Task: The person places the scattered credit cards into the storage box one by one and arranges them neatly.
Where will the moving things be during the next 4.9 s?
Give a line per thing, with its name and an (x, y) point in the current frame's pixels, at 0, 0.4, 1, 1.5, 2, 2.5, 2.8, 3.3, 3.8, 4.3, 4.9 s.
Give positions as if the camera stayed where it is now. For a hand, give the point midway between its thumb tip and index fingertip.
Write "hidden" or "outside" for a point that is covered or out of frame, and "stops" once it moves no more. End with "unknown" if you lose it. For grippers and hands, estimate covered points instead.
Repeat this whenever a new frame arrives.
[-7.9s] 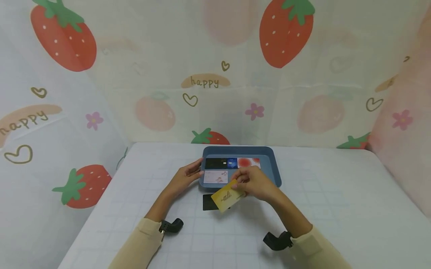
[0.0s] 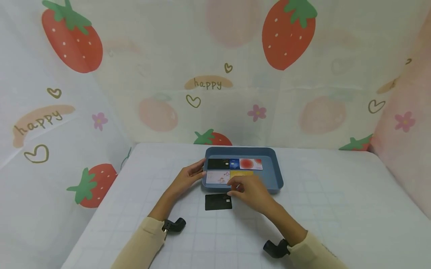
black credit card: (218, 202) (218, 202) (218, 203) (218, 209) (219, 212) (220, 212) (220, 212) (220, 214) (220, 215) (224, 209) (240, 197)
right hand: (225, 187) (218, 196) (217, 200) (219, 205) (220, 207) (222, 207) (223, 207) (221, 206) (222, 202) (224, 195) (240, 186)

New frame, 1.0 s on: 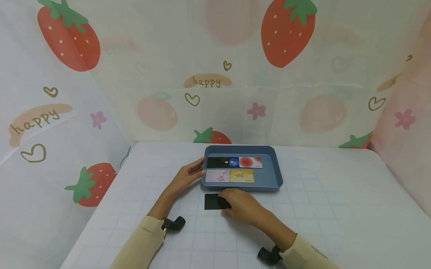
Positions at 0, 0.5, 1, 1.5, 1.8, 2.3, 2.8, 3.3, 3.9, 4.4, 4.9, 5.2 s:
black credit card: (218, 202) (218, 208) (219, 211) (219, 211) (219, 211) (220, 213) (220, 214) (224, 208) (240, 196) (249, 184) (258, 174) (260, 172)
right hand: (217, 199) (219, 204) (220, 206) (222, 206) (222, 206) (221, 205) (221, 200) (224, 194) (239, 185) (249, 175) (258, 166) (260, 164)

